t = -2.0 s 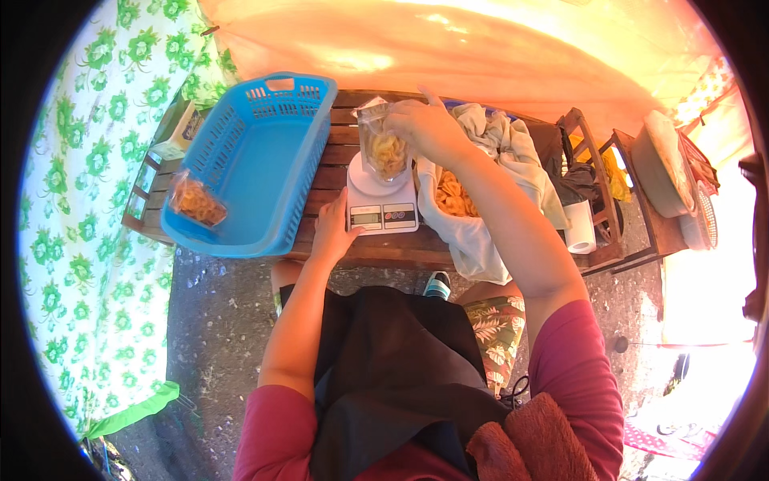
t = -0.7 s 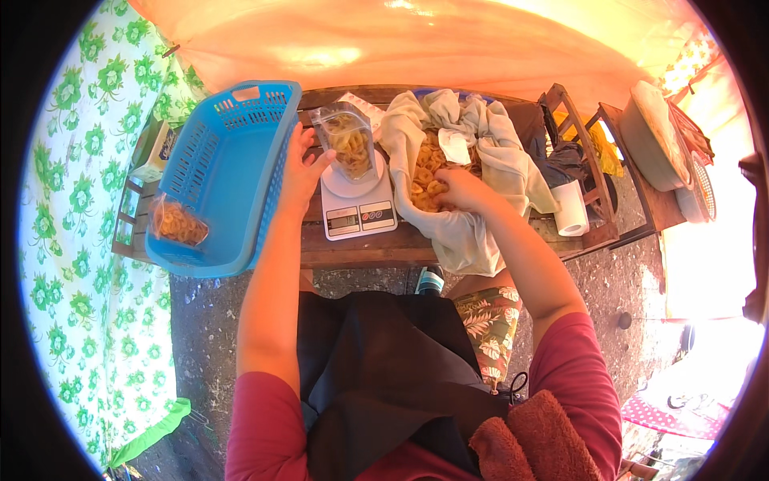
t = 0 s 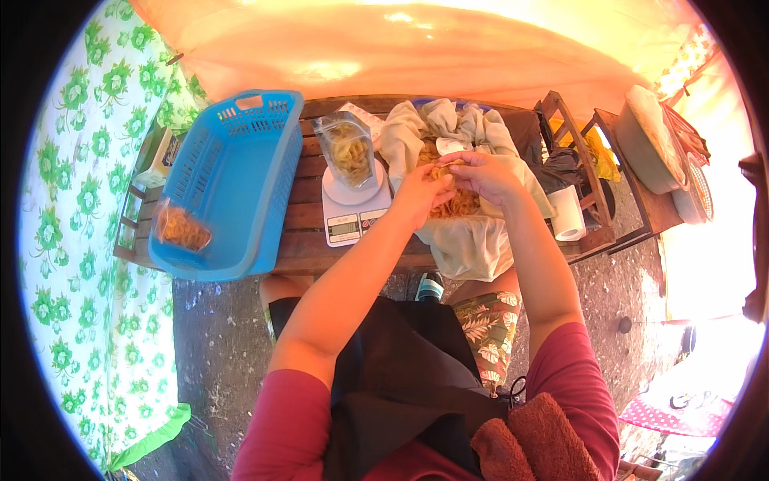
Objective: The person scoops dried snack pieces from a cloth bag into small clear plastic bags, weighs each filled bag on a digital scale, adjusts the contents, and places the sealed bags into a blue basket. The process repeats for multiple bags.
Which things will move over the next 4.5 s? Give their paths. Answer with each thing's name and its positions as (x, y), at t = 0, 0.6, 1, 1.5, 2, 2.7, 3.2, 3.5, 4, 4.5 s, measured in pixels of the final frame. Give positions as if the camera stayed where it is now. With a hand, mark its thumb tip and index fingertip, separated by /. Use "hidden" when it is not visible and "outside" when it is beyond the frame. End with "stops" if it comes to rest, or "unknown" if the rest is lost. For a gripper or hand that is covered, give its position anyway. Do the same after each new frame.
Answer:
yellow dried snack piece: (437, 174) (378, 106) (325, 110) hidden hidden hidden hidden hidden hidden hidden
yellow dried snack piece: hidden (422, 110) (345, 107) (344, 113) hidden hidden hidden hidden hidden hidden
yellow dried snack piece: hidden hidden hidden hidden hidden hidden (441, 171) (443, 178) (441, 177) (367, 110)
yellow dried snack piece: hidden hidden hidden hidden hidden hidden (453, 175) (451, 171) (454, 175) (450, 153)
left hand: (446, 176)/(439, 168) (367, 110)/(364, 102) (317, 108)/(313, 103) (328, 106)/(327, 102) (352, 118)/(350, 112) (398, 178)/(402, 170) (434, 180)/(430, 165) (443, 180)/(438, 166) (434, 172)/(436, 165) (360, 111)/(365, 103)
right hand: (452, 166)/(442, 161) (419, 118)/(416, 110) (346, 112)/(344, 97) (353, 107)/(349, 100) (424, 190)/(422, 169) (455, 212)/(453, 195) (450, 178)/(440, 171) (457, 175)/(445, 167) (457, 176)/(453, 169) (454, 155)/(451, 153)

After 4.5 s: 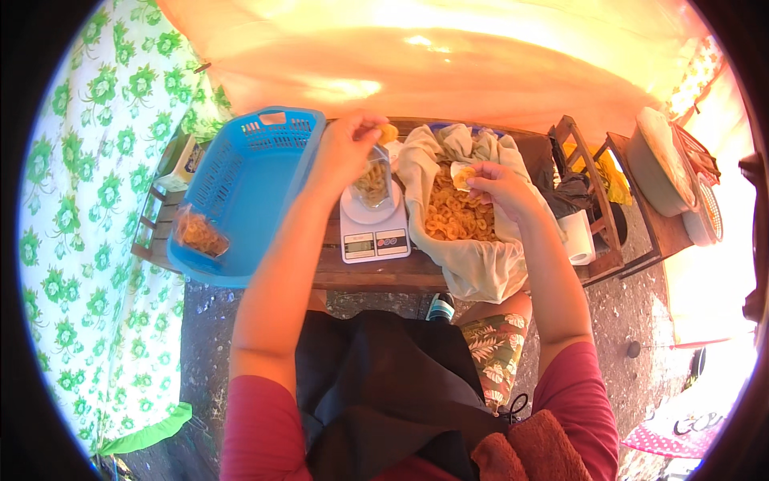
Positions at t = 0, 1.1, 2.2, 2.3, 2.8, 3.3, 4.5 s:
yellow dried snack piece: (464, 177) (436, 148) hidden hidden hidden hidden hidden
yellow dried snack piece: hidden hidden hidden hidden (385, 126) (447, 156) (459, 191)
left hand: (379, 135)/(385, 127) (357, 141)/(365, 137) (378, 174)/(328, 129) (375, 172)/(325, 128) (390, 143)/(383, 120) (447, 168)/(446, 151) (454, 199)/(461, 181)
right hand: (467, 179)/(466, 177) (444, 155)/(446, 157) (368, 159)/(370, 150) (365, 150)/(367, 143) (393, 134)/(395, 129) (452, 165)/(451, 150) (464, 188)/(460, 183)

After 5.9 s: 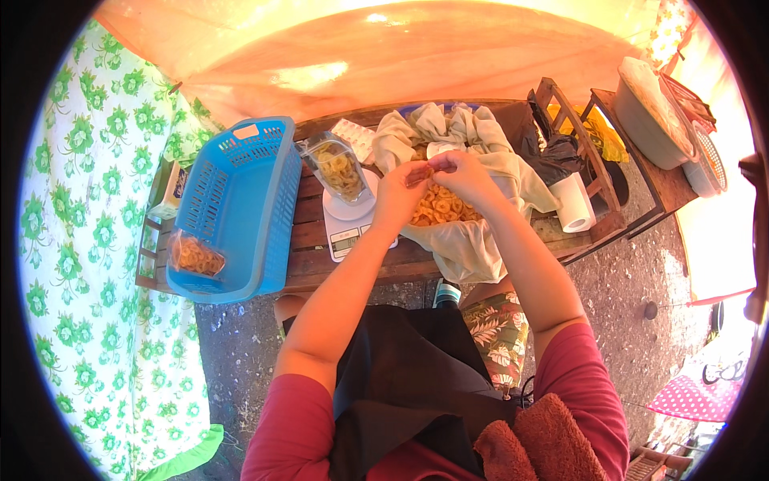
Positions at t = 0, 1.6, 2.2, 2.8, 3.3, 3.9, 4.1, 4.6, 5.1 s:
yellow dried snack piece: hidden hidden (440, 181) (391, 147) (318, 131) hidden hidden hidden hidden
yellow dried snack piece: hidden hidden hidden (414, 144) (327, 127) hidden hidden hidden hidden
left hand: (430, 181)/(426, 165) (441, 216)/(447, 208) (436, 174)/(434, 183) (384, 143)/(383, 145) (316, 121)/(316, 122) (297, 95)/(308, 104) (295, 83)/(313, 92) (285, 81)/(297, 82) (273, 132)/(278, 124)
right hand: (433, 176)/(431, 165) (470, 203)/(472, 200) (456, 214)/(461, 211) (417, 144)/(418, 144) (329, 128)/(333, 120) (326, 122)/(328, 114) (316, 118)/(321, 108) (314, 117)/(318, 109) (362, 128)/(364, 122)

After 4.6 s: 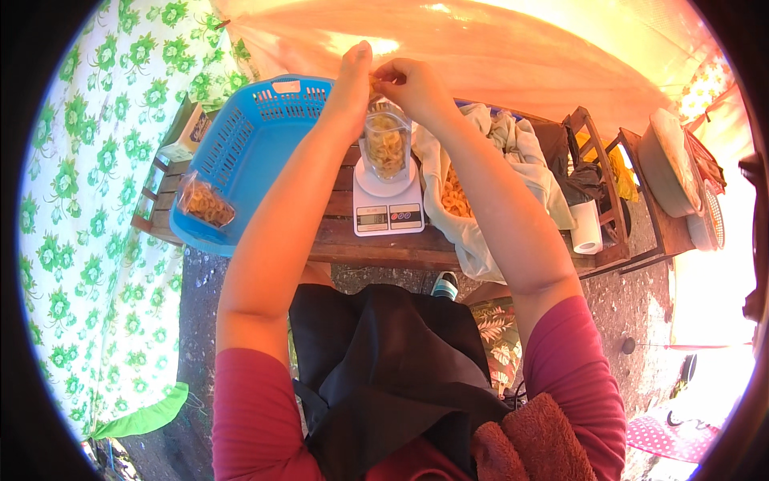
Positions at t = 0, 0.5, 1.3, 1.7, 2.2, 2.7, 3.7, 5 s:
yellow dried snack piece: hidden hidden (489, 183) (494, 178) (476, 144) (392, 98) hidden hidden
yellow dried snack piece: hidden hidden hidden hidden (454, 141) (372, 93) hidden hidden
left hand: (364, 42)/(366, 47) (332, 90)/(334, 84) (446, 195)/(448, 191) (449, 197)/(451, 196) (449, 138)/(445, 133) (367, 92)/(361, 89) (370, 104)/(363, 102) (431, 173)/(433, 168)
right hand: (377, 86)/(381, 79) (416, 109)/(418, 105) (492, 186)/(489, 187) (496, 182)/(492, 184) (477, 148)/(472, 150) (401, 105)/(403, 101) (429, 115)/(430, 109) (485, 193)/(476, 183)

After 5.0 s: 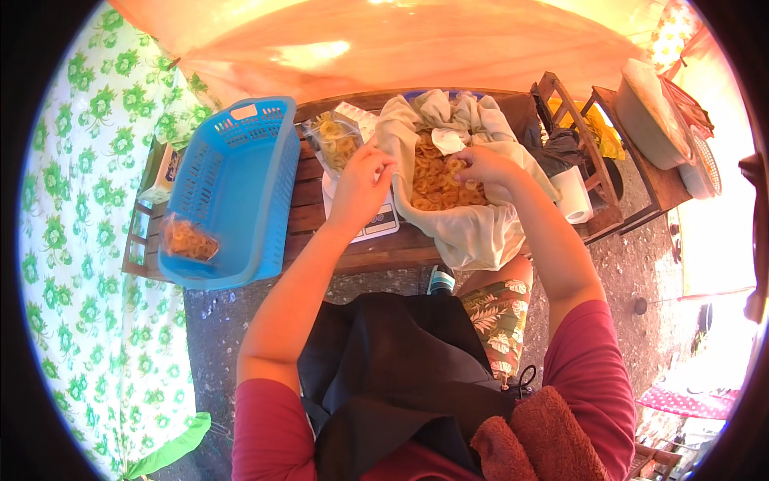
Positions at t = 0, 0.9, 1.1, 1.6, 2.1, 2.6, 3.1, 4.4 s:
clear plastic snack pouch: (334, 143) (334, 143) (334, 143) (334, 143) (334, 143) (342, 150) (346, 153) (349, 154)
yellow dried snack piece: hidden (451, 158) (443, 151) (338, 102) hidden hidden hidden hidden
left hand: (391, 170)/(394, 164) (445, 167)/(440, 159) (427, 152)/(424, 143) (302, 137)/(289, 121) (311, 145)/(307, 124) (321, 138)/(322, 135) (319, 151)/(320, 146) (319, 158)/(318, 142)
right hand: (458, 179)/(448, 170) (451, 161)/(443, 155) (445, 153)/(436, 144) (346, 108)/(335, 96) (358, 104)/(350, 96) (368, 135)/(368, 134) (377, 139)/(376, 133) (451, 180)/(449, 180)

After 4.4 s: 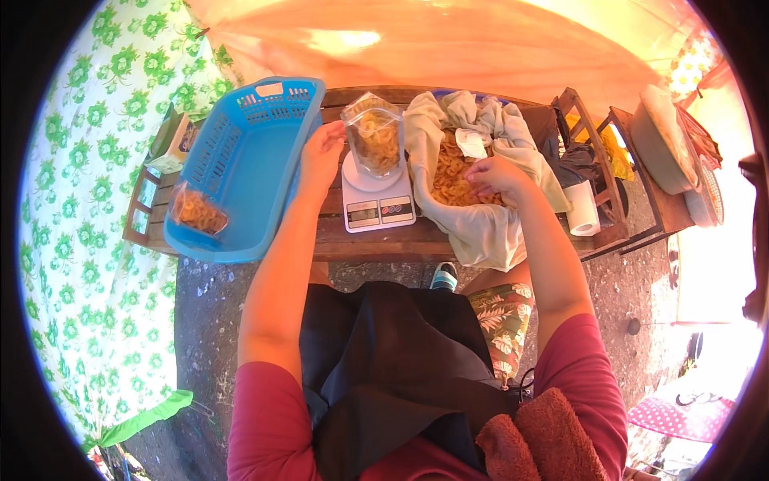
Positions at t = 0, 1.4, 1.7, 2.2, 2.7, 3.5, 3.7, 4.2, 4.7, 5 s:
yellow dried snack piece: hidden (401, 102) (368, 114) hidden hidden hidden hidden hidden hidden hidden
yellow dried snack piece: hidden hidden hidden hidden (450, 169) (447, 144) (448, 144) (447, 145) (446, 156) (448, 159)
left hand: (342, 139)/(343, 123) (344, 141)/(341, 125) (352, 137)/(346, 120) (334, 141)/(331, 123) (352, 150)/(351, 133) (437, 155)/(439, 151) (437, 156)/(439, 151) (440, 158)/(440, 152) (444, 167)/(441, 165) (446, 171)/(444, 168)
right hand: (468, 178)/(465, 179) (410, 107)/(415, 105) (375, 103)/(372, 94) (449, 190)/(455, 188) (455, 170)/(448, 166) (458, 145)/(448, 136) (457, 145)/(448, 137) (456, 144)/(449, 138) (453, 155)/(448, 151) (453, 160)/(448, 156)

